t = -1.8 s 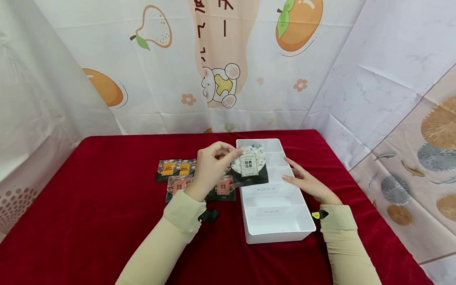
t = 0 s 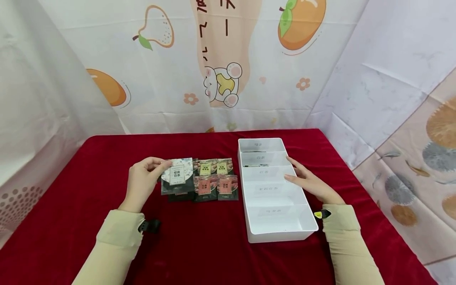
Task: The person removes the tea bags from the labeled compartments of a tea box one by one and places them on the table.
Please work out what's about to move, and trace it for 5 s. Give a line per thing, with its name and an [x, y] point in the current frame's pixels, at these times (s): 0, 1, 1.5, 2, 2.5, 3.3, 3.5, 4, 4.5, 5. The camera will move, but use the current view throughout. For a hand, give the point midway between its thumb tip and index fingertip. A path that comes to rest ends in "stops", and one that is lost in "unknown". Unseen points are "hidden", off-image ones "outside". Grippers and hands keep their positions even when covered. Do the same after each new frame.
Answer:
white tea bag packet: [177, 176] [168, 186] [165, 191] stops
left hand: [166, 164] [159, 177] [157, 184] [152, 185] [167, 170] [213, 163] [220, 162] [238, 160] [250, 166] [249, 166]

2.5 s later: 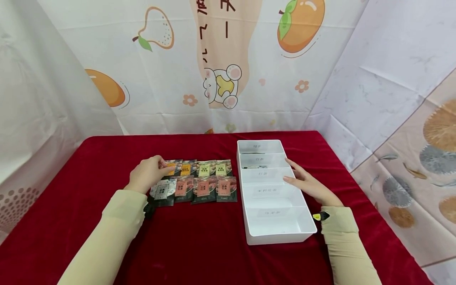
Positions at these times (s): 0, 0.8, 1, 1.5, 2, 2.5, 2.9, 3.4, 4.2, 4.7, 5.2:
white tea bag packet: hidden hidden hidden hidden hidden [258, 166] [256, 162] [255, 156] [251, 162] [244, 177] [233, 189]
left hand: [166, 171] [212, 164] [219, 163] [237, 161] [249, 167] [248, 168] [248, 163] [243, 151] [236, 152] [230, 163] [222, 176]

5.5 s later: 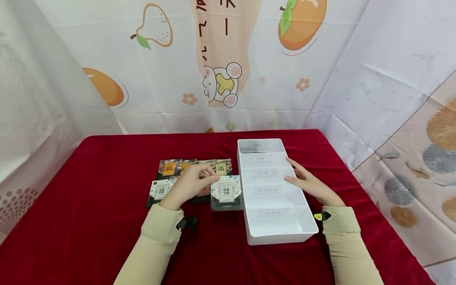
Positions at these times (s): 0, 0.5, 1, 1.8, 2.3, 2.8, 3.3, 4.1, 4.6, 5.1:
white tea bag packet: [227, 193] [227, 204] [227, 211] stops
left hand: [215, 181] [217, 192] [216, 201] [213, 202] [223, 185] [233, 175] [244, 159] [248, 152] [249, 155] [247, 152]

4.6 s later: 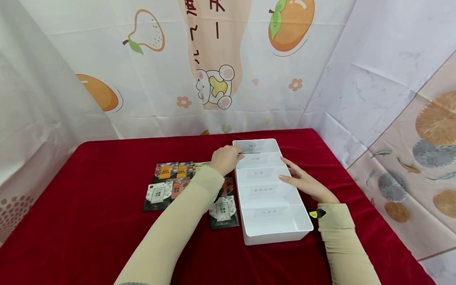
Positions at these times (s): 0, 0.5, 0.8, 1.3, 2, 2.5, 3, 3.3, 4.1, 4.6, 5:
green tea bag packet: [250, 153] [250, 150] [249, 149] [250, 145] [249, 141] [248, 147] [239, 162] [227, 166] [209, 197] [203, 204] [197, 208]
left hand: [243, 156] [242, 153] [241, 150] [241, 142] [238, 137] [237, 139] [228, 153] [215, 158] [198, 187] [191, 193] [186, 198]

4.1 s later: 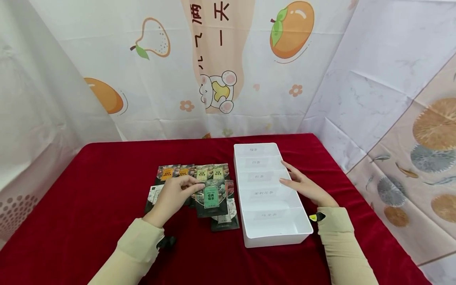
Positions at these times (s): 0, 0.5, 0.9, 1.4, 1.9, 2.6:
green tea bag packet: [211, 198] [204, 205] [198, 209] [197, 211] [195, 213] [194, 215]
left hand: [200, 188] [193, 195] [188, 199] [187, 201] [186, 204] [186, 206]

